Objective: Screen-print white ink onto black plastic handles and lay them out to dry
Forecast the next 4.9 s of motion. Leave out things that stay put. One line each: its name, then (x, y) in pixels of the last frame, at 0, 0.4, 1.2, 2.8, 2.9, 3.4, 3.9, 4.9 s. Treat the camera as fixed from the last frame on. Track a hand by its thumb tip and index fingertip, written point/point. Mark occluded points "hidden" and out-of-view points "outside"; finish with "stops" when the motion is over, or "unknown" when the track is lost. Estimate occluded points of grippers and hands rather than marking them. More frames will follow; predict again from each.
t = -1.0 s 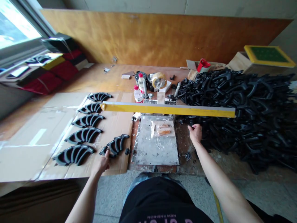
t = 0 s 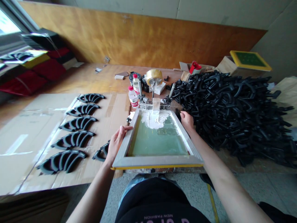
yellow-edged printing screen frame: (156, 138) (156, 140) (155, 141) (179, 107) (179, 107) (165, 107) (157, 138) (156, 140)
small ink squeegee: (156, 105) (155, 119) (155, 107) (155, 97) (155, 97) (155, 97) (155, 97) (155, 129)
black plastic handle: hidden hidden hidden (161, 129) (158, 128) (155, 129) hidden hidden
left hand: (125, 127)/(132, 129) (136, 140)/(133, 135) (131, 135)/(131, 130) (109, 146)/(112, 154) (120, 131)/(124, 136) (119, 106)/(128, 116) (127, 134)/(132, 133) (135, 141)/(133, 136)
right hand: (180, 114)/(179, 111) (155, 121)/(155, 121) (156, 111)/(154, 101) (164, 132)/(161, 129) (158, 131)/(154, 129) (156, 130)/(153, 129) (176, 117)/(173, 117) (157, 130)/(155, 131)

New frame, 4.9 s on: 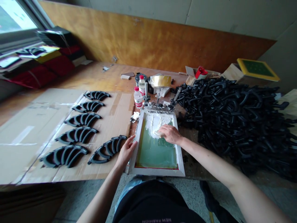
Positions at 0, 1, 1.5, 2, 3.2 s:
yellow-edged printing screen frame: (157, 142) (176, 106) stops
small ink squeegee: (158, 131) (160, 101) stops
black plastic handle: hidden (152, 136) (83, 174) (78, 167) (78, 165)
bunch of nested black handles: (111, 147) (111, 147) (96, 152) (96, 150) (95, 145)
left hand: (138, 142)/(136, 137) (145, 142)/(149, 145) (89, 169)/(96, 173) (98, 164)/(99, 160) (101, 156)/(101, 151)
right hand: (160, 132)/(158, 133) (155, 138)/(155, 138) (115, 149)/(115, 147) (112, 148)/(117, 145) (105, 156)/(104, 149)

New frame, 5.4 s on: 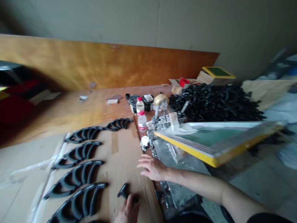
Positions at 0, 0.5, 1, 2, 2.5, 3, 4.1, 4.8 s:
yellow-edged printing screen frame: (213, 136) (213, 136) (213, 136) (207, 164) (209, 142) hidden (187, 162) (194, 128)
small ink squeegee: (174, 120) (174, 120) (174, 120) (174, 120) (174, 120) (174, 120) (199, 149) (228, 127)
black plastic handle: (127, 193) (151, 192) stops
black plastic handle: hidden (215, 156) (191, 141) (186, 149) (183, 153) hidden hidden (183, 147)
right hand: (141, 172)/(137, 166) (218, 152)/(211, 150) (194, 144)/(193, 146) (198, 126)/(193, 122) (188, 146)/(184, 144) (197, 125)/(194, 120) (187, 148)/(185, 150) (189, 139)/(187, 136)

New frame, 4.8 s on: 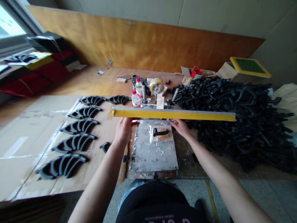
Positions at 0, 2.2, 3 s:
yellow-edged printing screen frame: (169, 115) (164, 116) (160, 144)
left hand: (130, 113)/(134, 111) (120, 136)/(121, 140) (133, 133)/(136, 132)
right hand: (168, 127)/(169, 124) (159, 137)/(158, 138) (178, 119)/(178, 115)

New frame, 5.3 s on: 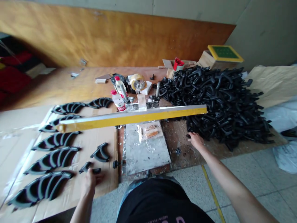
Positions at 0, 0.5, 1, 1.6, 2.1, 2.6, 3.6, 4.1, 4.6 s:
yellow-edged printing screen frame: (137, 116) (137, 116) (146, 142) (148, 143) (148, 143) (150, 116) (149, 113) (149, 113) (148, 141)
small ink squeegee: (142, 102) (142, 102) (142, 102) (136, 134) (132, 128) (132, 106) stops
black plastic handle: (190, 136) (149, 130) hidden hidden hidden (149, 131) (89, 169) (75, 176) (75, 176)
black plastic handle: hidden hidden hidden hidden hidden hidden (172, 120) (148, 130) hidden
right hand: (190, 139)/(188, 136) (155, 131)/(151, 129) (164, 117)/(162, 115) (150, 133)/(148, 135) (145, 128)/(142, 126) (162, 116)/(162, 116) (172, 123)/(174, 119) (150, 133)/(148, 132) (166, 115)/(164, 111)

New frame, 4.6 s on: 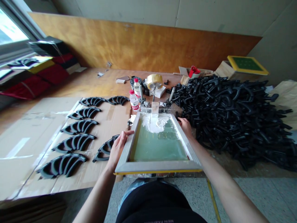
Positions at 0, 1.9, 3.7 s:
yellow-edged printing screen frame: (156, 141) (165, 113) (157, 139)
left hand: (126, 132)/(133, 132) (123, 113)/(130, 111) (126, 127)/(133, 127)
right hand: (177, 119)/(175, 115) (168, 122)/(169, 120) unknown

